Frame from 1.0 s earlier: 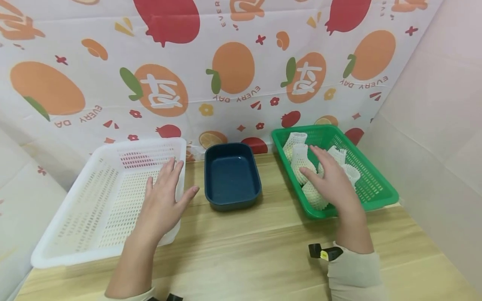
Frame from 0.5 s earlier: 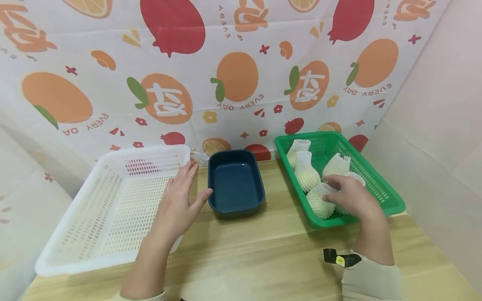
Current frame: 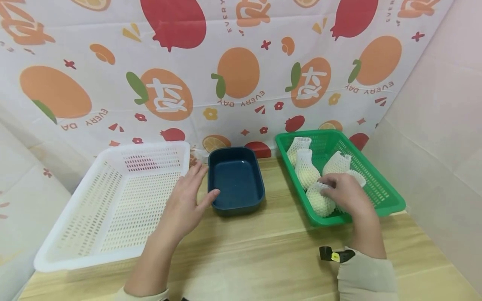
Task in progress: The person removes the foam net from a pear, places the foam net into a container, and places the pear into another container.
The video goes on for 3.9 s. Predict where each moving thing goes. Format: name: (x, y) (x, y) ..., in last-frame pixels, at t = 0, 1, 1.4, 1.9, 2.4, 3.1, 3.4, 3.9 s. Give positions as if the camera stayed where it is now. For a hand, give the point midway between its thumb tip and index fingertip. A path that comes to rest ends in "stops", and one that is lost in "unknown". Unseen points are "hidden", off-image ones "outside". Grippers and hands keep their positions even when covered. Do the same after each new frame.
yellow pear: (321, 201) (258, 231) (243, 241) (240, 243) (243, 244) (244, 243) stops
white foam net: (321, 198) (254, 231) (238, 238) (232, 239) (237, 238) (237, 237) (235, 235) (236, 229)
left hand: (201, 180) (244, 216) (238, 226) (230, 233) (232, 234) (229, 230) (229, 226) (228, 221)
right hand: (308, 187) (249, 208) (226, 223) (223, 227) (242, 232) (237, 231) (233, 228) (233, 223)

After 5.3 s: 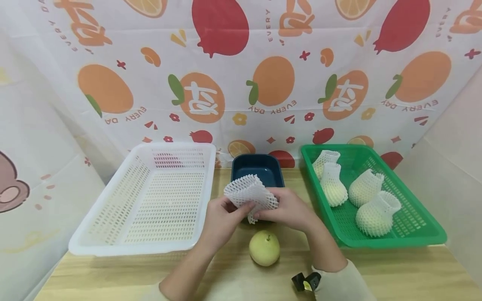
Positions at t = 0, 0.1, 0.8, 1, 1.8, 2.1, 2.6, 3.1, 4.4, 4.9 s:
yellow pear: (264, 248) (264, 248) (264, 248) (264, 248) (264, 248) (264, 248) (264, 248) (264, 248) (265, 249) (268, 222)
white foam net: (251, 196) (250, 195) (259, 188) (260, 187) (263, 201) (262, 201) (257, 200) (255, 202) stops
left hand: (240, 200) (240, 198) (237, 187) (236, 184) (246, 204) (246, 208) (250, 215) (250, 215) (250, 208) (262, 206)
right hand: (240, 208) (238, 207) (254, 188) (257, 184) (252, 199) (251, 198) (251, 193) (250, 202) (253, 236) (255, 206)

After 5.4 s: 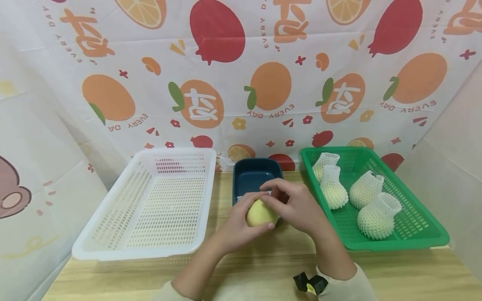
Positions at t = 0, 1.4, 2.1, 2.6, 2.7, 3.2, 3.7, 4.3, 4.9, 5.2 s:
yellow pear: (262, 214) (202, 203) (178, 219) (179, 225) (179, 225) (177, 228) (178, 229) (182, 232) stops
left hand: (259, 209) (197, 201) (169, 224) (171, 231) (172, 229) (174, 234) (175, 237) (170, 228) (217, 203) (262, 207)
right hand: (250, 196) (181, 205) (163, 224) (163, 232) (164, 232) (165, 230) (166, 230) (189, 213) (281, 193) (337, 180)

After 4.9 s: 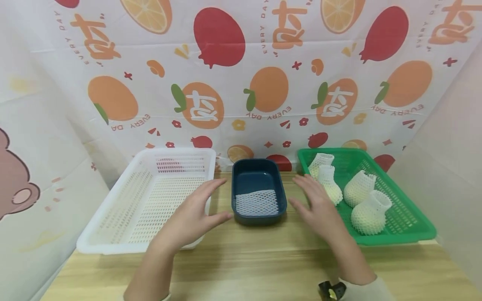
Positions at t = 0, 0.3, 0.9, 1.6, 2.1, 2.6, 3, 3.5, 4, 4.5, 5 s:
yellow pear: (368, 218) (368, 218) (368, 218) (369, 216) (369, 201) (338, 204) (326, 211) (294, 227) (268, 236) (252, 234) (263, 242)
white foam net: (371, 213) (371, 213) (371, 213) (372, 212) (374, 197) (344, 199) (331, 204) (297, 222) (271, 230) (254, 228) (263, 236)
left hand: (218, 198) (261, 203) (324, 216) (333, 219) (332, 215) (320, 200) (300, 195) (275, 205) (254, 214) (233, 216) (241, 228)
right hand: (278, 190) (332, 178) (361, 194) (360, 194) (370, 180) (340, 183) (324, 188) (284, 208) (263, 226) (247, 220) (253, 228)

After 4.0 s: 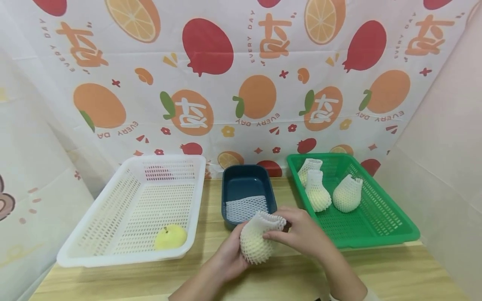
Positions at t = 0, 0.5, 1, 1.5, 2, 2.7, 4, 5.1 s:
yellow pear: (257, 243) (242, 242) (253, 250) (253, 250) (253, 249) stops
white foam net: (260, 237) (242, 235) (252, 243) (252, 243) (252, 242) (253, 239) (253, 234) (256, 225)
left hand: (244, 221) (223, 223) (231, 236) (230, 237) (236, 236) (241, 225) (244, 230) (243, 229)
right hand: (252, 233) (236, 228) (243, 235) (244, 238) (248, 234) (248, 231) (244, 235) (243, 225)

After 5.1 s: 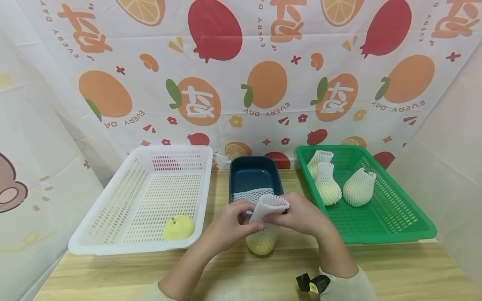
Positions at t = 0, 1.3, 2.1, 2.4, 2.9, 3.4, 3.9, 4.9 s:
white foam net: (265, 218) (254, 199) (250, 202) (248, 201) (251, 195) (255, 182) (256, 173) (252, 178)
left hand: (251, 221) (244, 205) (244, 203) (241, 202) (230, 193) (222, 187) (228, 184) (245, 194)
right hand: (251, 217) (243, 212) (243, 212) (242, 211) (248, 200) (253, 179) (257, 171) (250, 176)

